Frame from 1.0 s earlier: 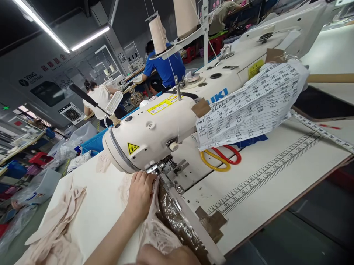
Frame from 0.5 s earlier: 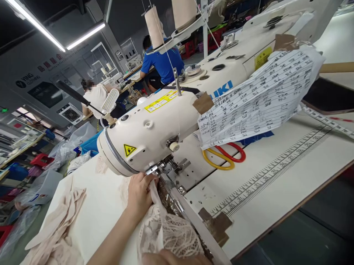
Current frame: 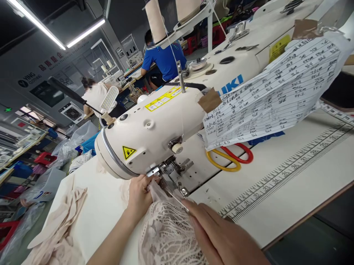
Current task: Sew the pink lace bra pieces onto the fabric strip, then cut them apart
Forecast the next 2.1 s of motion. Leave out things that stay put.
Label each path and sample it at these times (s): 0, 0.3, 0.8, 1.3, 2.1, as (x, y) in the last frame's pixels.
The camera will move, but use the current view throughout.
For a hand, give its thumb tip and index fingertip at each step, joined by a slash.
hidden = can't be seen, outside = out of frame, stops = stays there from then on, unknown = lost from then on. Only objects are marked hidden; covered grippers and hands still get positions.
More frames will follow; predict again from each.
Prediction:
pink lace bra piece with mesh panel: (166, 232) (163, 228) stops

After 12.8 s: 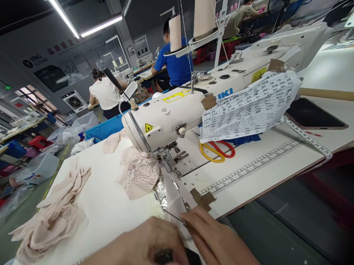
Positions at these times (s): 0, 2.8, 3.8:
pink lace bra piece with mesh panel: (149, 177) (165, 184) (166, 185)
wooden-handled awl: (184, 223) (177, 177) (176, 177)
left hand: (183, 255)/(186, 264) (160, 165)/(162, 170) (161, 165)/(163, 169)
right hand: (197, 218)/(191, 212) (188, 187)/(177, 176) (187, 187)/(177, 176)

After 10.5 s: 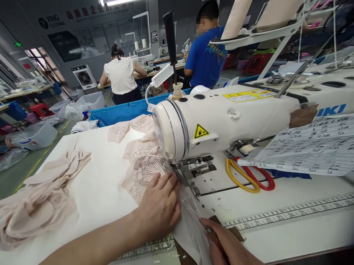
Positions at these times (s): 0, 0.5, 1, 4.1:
pink lace bra piece with mesh panel: (152, 173) (151, 172) (150, 169) (150, 163)
wooden-handled awl: hidden hidden (195, 210) (198, 221)
left hand: (182, 202)/(183, 182) (183, 206)/(183, 183) (179, 199)/(181, 180) (178, 192)/(176, 177)

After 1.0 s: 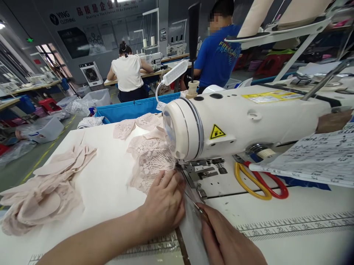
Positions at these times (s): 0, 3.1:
wooden-handled awl: (202, 213) (206, 224)

